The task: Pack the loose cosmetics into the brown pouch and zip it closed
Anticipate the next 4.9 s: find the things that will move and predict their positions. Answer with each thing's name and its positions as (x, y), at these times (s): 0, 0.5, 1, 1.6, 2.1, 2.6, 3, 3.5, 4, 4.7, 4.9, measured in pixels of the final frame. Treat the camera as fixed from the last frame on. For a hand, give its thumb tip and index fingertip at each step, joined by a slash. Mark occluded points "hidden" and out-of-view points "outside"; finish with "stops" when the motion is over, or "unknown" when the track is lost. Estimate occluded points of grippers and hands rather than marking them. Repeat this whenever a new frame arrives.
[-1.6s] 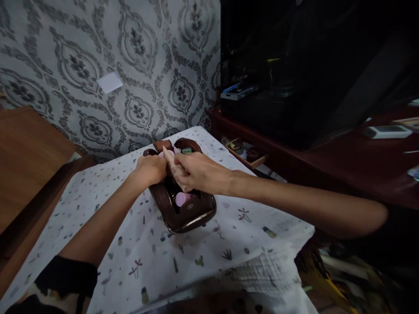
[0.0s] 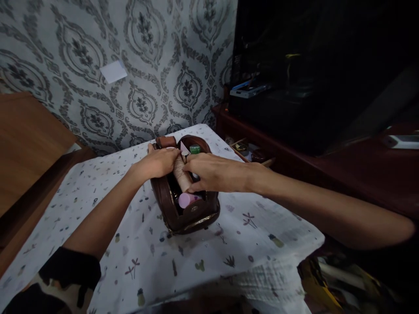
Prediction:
beige cosmetic tube: (182, 175) (182, 176) (182, 177) (177, 166) stops
left hand: (172, 159)/(179, 158) (176, 156)/(176, 159) (183, 157)/(179, 158) (178, 156)/(179, 156) (178, 150)/(186, 141) (179, 149)/(182, 146) (177, 149)/(181, 147) (182, 184)/(192, 180) (189, 199)/(197, 199) (155, 170)/(152, 150) (147, 166)/(147, 154)
right hand: (190, 189)/(193, 184) (182, 145)/(184, 143) (188, 141)/(187, 143) (187, 142)/(187, 143) (194, 141)/(189, 141) (191, 145)/(194, 149) (189, 151)/(186, 157) (187, 150)/(181, 155) (187, 150)/(181, 154) (188, 146)/(186, 133) (186, 146)/(188, 138)

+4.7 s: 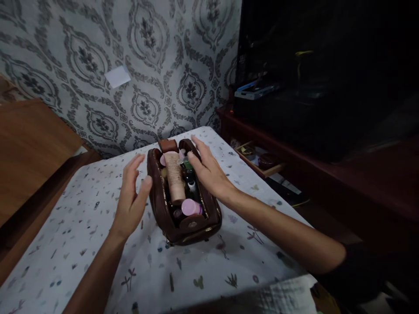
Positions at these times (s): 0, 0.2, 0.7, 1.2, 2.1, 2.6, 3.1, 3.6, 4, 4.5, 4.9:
left hand: (151, 178)/(149, 156) (145, 172)/(147, 159) (152, 169)/(154, 157) (193, 224)/(162, 180) (162, 162)/(159, 151) (163, 137)/(163, 141) (162, 133)/(164, 135) (169, 135)/(163, 132) (170, 133)/(166, 128) (172, 150)/(176, 143) (175, 174)/(184, 158)
right hand: (187, 153)/(186, 138) (185, 151)/(189, 143) (173, 157)/(181, 147) (175, 158)/(180, 145) (163, 199)/(165, 181) stops

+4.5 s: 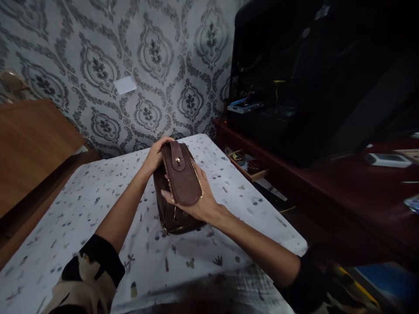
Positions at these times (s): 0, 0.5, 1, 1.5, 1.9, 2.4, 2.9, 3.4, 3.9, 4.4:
left hand: (173, 151)/(176, 145) (176, 170)/(183, 158) (180, 214)/(177, 168) (183, 208)/(181, 177) (179, 199)/(190, 182) (179, 205)/(185, 186) (181, 212)/(184, 189) (181, 209)/(184, 187) (181, 213)/(183, 188) (186, 229)/(181, 191)

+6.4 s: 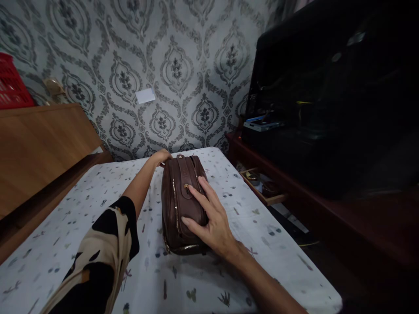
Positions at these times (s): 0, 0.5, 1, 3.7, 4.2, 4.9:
left hand: (178, 154)/(176, 154) (176, 153)/(174, 153) (189, 152)/(188, 152) unknown
right hand: (184, 215)/(188, 185) (184, 216)/(188, 186) (184, 215)/(188, 182) (173, 190)/(178, 171) (175, 189)/(179, 172) (179, 189)/(174, 176)

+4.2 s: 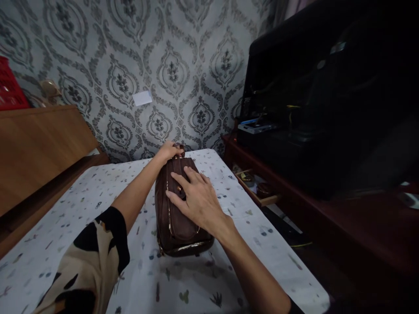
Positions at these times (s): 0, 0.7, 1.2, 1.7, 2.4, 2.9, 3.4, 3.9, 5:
left hand: (185, 147)/(183, 150) (173, 152)/(169, 155) (167, 157)/(167, 158) (167, 161)/(168, 161) (167, 155)/(163, 162) (183, 154)/(180, 152) (186, 153)/(180, 155) (174, 156)/(171, 157) (177, 159)/(178, 154)
right hand: (169, 191)/(172, 173) (173, 190)/(168, 178) (175, 191)/(168, 180) (175, 193)/(169, 182) (166, 193)/(171, 180) (167, 194)/(172, 179) (167, 195)/(172, 180) (169, 198)/(170, 183) (171, 198)/(174, 180)

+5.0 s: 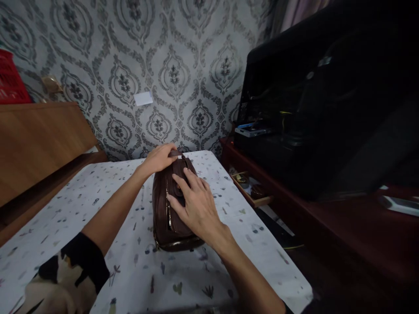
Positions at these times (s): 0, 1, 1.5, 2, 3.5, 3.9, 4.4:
left hand: (175, 158)/(177, 153) (171, 156)/(168, 156) (162, 155)/(164, 160) (166, 155)/(164, 167) (180, 160)/(183, 167) (176, 158)/(179, 164) (178, 159)/(179, 163)
right hand: (169, 194)/(173, 177) (176, 199)/(170, 187) (171, 202)/(169, 195) (175, 203)/(169, 194) (184, 204)/(175, 192) (198, 189)/(197, 177) (198, 190)/(193, 179)

